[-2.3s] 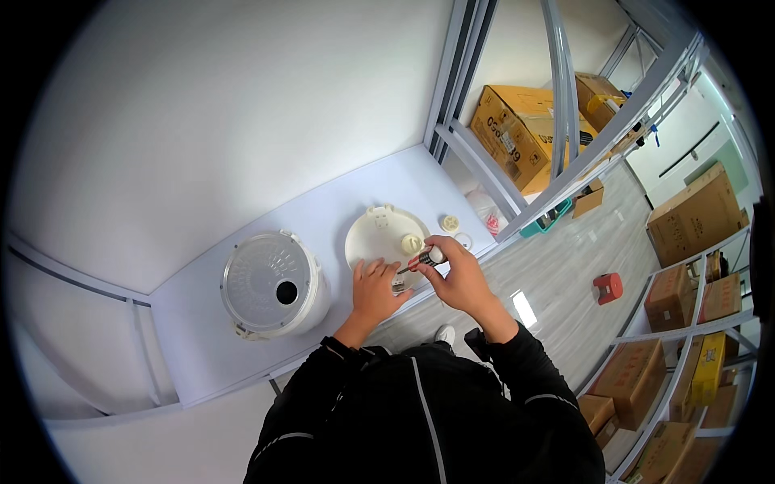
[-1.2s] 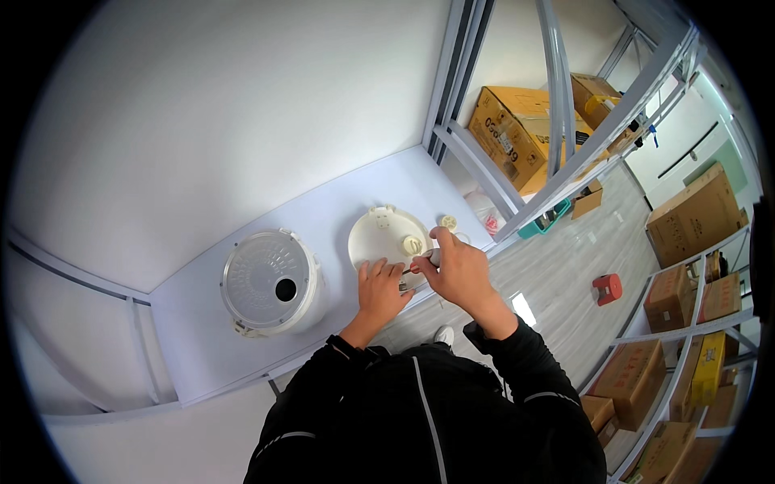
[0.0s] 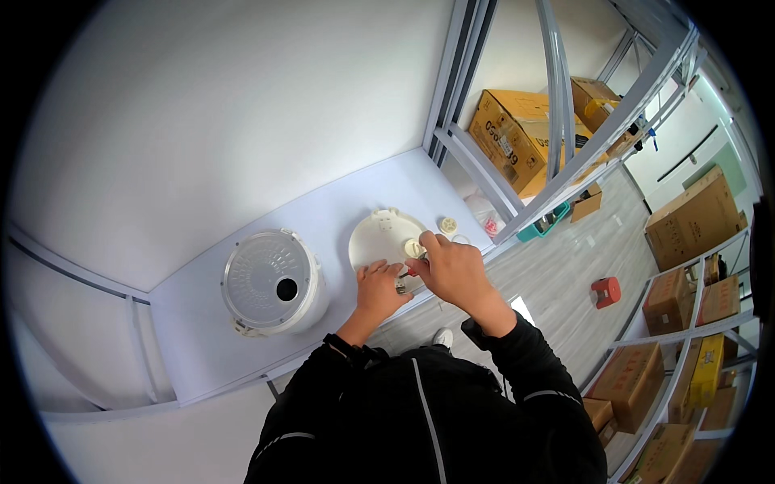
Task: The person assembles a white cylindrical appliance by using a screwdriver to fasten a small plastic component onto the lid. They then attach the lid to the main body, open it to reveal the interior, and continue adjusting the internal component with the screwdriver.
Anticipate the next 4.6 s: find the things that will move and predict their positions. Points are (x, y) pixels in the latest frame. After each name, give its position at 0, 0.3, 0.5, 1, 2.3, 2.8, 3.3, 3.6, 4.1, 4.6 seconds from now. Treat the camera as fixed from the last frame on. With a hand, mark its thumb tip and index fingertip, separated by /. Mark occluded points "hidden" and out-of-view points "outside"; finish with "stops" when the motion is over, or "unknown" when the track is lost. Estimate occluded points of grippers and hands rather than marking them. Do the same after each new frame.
red and white screwdriver: (414, 269) (415, 265) (420, 262) (415, 264) (468, 212) (500, 206) (542, 217) (548, 219) (536, 215) (510, 210)
left hand: (409, 296)/(400, 268) (409, 297)/(400, 267) (409, 297)/(401, 268) (410, 294)/(402, 268) (412, 287)/(377, 256) (413, 270)/(389, 244) (453, 255)/(452, 251) (452, 256)/(450, 254) (454, 231)/(451, 227) (433, 235)/(427, 232)
right hand: (414, 268)/(427, 247) (409, 267)/(423, 242) (415, 263)/(427, 239) (412, 268)/(413, 244) (467, 210)/(469, 194) (500, 210)/(502, 189) (543, 225)/(549, 204) (550, 226)/(556, 207) (539, 222)/(544, 203) (515, 216)/(519, 196)

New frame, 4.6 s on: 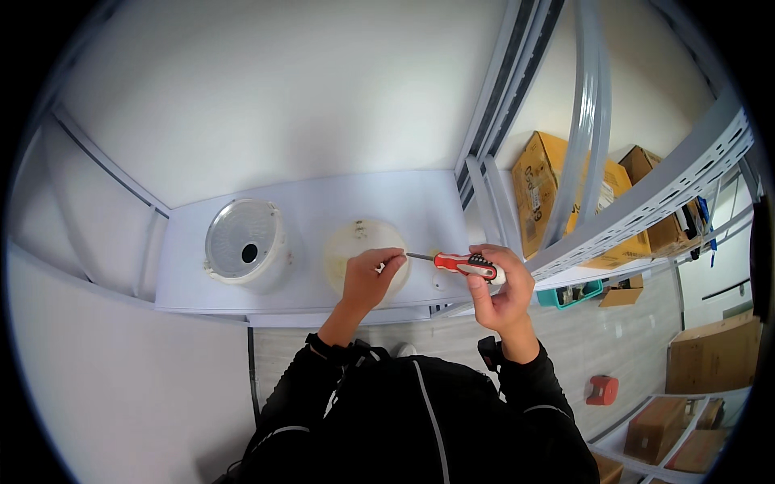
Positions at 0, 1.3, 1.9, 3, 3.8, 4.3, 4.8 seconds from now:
red and white screwdriver: (464, 264) (415, 271) (403, 263) (390, 286) (393, 284) (395, 285) (385, 286)
left hand: (402, 259)/(399, 254) (361, 267)/(359, 260) (353, 277)/(352, 270) (384, 313)/(385, 263) (386, 313)/(388, 271) (387, 313)/(389, 273) (389, 313)/(389, 280)
right hand: (469, 274)/(481, 253) (424, 278)/(440, 252) (414, 267)/(421, 239) (387, 295)/(397, 270) (386, 291)/(401, 271) (381, 286)/(411, 275) (382, 280)/(403, 268)

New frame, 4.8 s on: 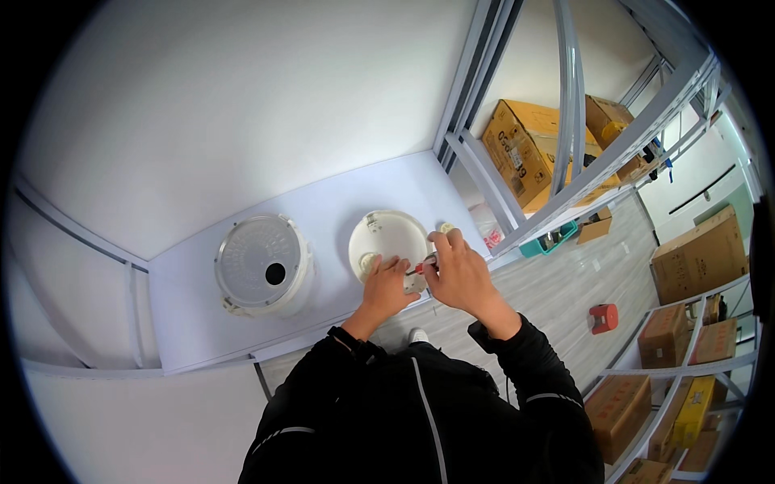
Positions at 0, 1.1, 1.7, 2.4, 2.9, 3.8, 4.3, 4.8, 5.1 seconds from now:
red and white screwdriver: (425, 265) (424, 270) (420, 269) (420, 273) (476, 238) (540, 240) (544, 239) (515, 219) (486, 228)
left hand: (416, 296)/(407, 264) (415, 295)/(406, 265) (417, 296)/(406, 264) (416, 295)/(406, 264) (418, 289)/(407, 257) (447, 258)/(445, 255) (467, 233)/(466, 232) (423, 238)/(424, 236) (398, 245)/(402, 239)
right hand: (421, 260)/(438, 244) (426, 270)/(440, 247) (415, 266)/(424, 241) (423, 279)/(424, 262) (465, 243)/(483, 221) (532, 251)/(544, 223) (534, 252)/(547, 222) (514, 232)/(529, 201) (486, 238)/(505, 207)

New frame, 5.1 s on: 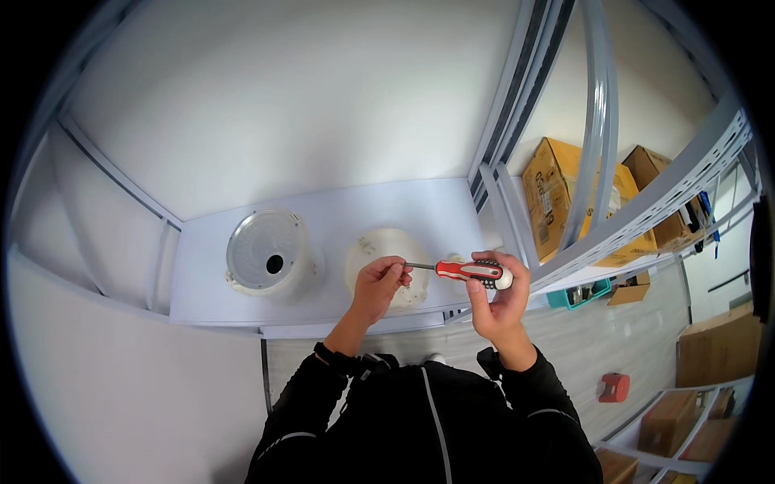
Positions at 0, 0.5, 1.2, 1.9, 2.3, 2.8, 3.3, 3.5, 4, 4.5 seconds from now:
red and white screwdriver: (469, 271) (413, 287) (402, 292) (426, 305) (426, 300) (423, 298) (421, 290) (415, 288) (410, 290) (421, 290)
left hand: (397, 267)/(402, 262) (360, 263)/(367, 258) (369, 270)/(377, 264) (409, 310)/(410, 283) stops
right hand: (467, 281)/(494, 253) (412, 301)/(442, 276) (408, 311)/(415, 289) (429, 319)/(434, 301) (428, 312)/(434, 295) (425, 309)/(430, 290) (414, 291)/(437, 274) (400, 284)/(434, 268) (405, 284)/(431, 273) (416, 290)/(443, 271)

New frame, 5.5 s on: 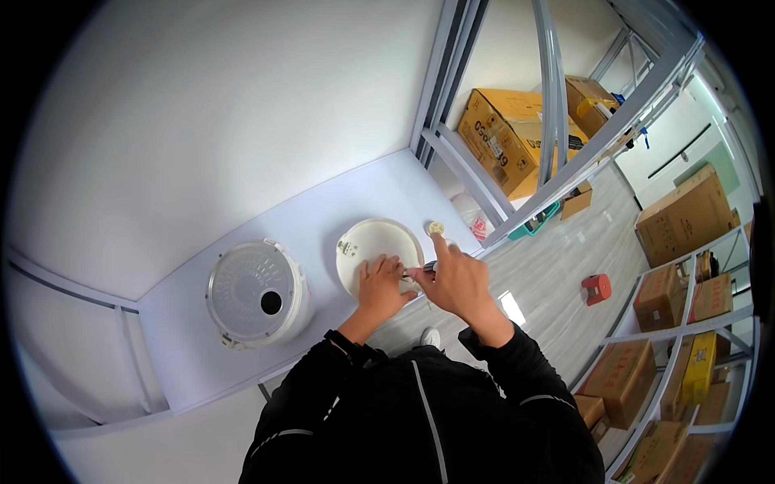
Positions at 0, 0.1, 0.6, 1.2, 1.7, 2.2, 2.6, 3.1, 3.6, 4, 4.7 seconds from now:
red and white screwdriver: (424, 269) (421, 273) (420, 272) (420, 274) (422, 272) (466, 244) (538, 257) (566, 240) (511, 249) (412, 271) (386, 270)
thin translucent sealing ring: (449, 246) (449, 246) (449, 246) (449, 246) (449, 246) (449, 246) (449, 246) (443, 251) (418, 265) (368, 282) (368, 280)
left hand: (413, 295)/(401, 267) (413, 294)/(402, 267) (414, 295)/(404, 269) (414, 294)/(403, 271) (413, 295)/(404, 270) (409, 293)/(399, 268) (443, 277)/(445, 265) (444, 265)/(442, 262) (413, 262)/(409, 256) (360, 286)/(357, 280) (361, 278)/(361, 275)
right hand: (424, 272)/(437, 240) (421, 271)/(431, 236) (415, 273)/(426, 236) (418, 275)/(430, 252) (424, 281)/(425, 258) (455, 247)/(469, 223) (525, 253)/(540, 236) (555, 241)/(564, 227) (504, 257)/(499, 249) (407, 280)/(403, 270) (378, 278)/(383, 277)

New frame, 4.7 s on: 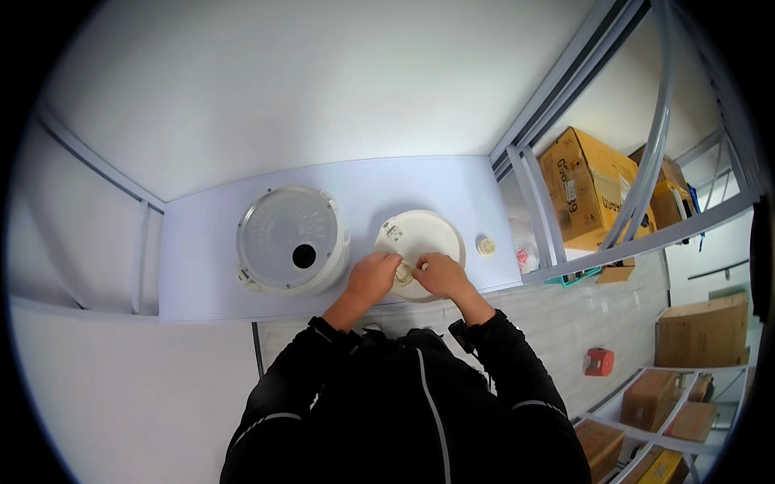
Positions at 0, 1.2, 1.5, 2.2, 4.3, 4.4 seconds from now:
red and white screwdriver: (424, 266) (425, 270) (424, 268) (426, 268) (513, 271) (519, 274)
left hand: (398, 264)/(399, 261) (398, 273)/(398, 269) (400, 277)/(401, 265) (402, 284)/(408, 265) (449, 255)/(449, 241) (457, 256)/(458, 241)
right hand: (414, 271)/(418, 271) (413, 273)/(416, 271) (413, 271)/(416, 269) (421, 273)/(419, 267) (502, 272)/(505, 253) (508, 276)/(512, 256)

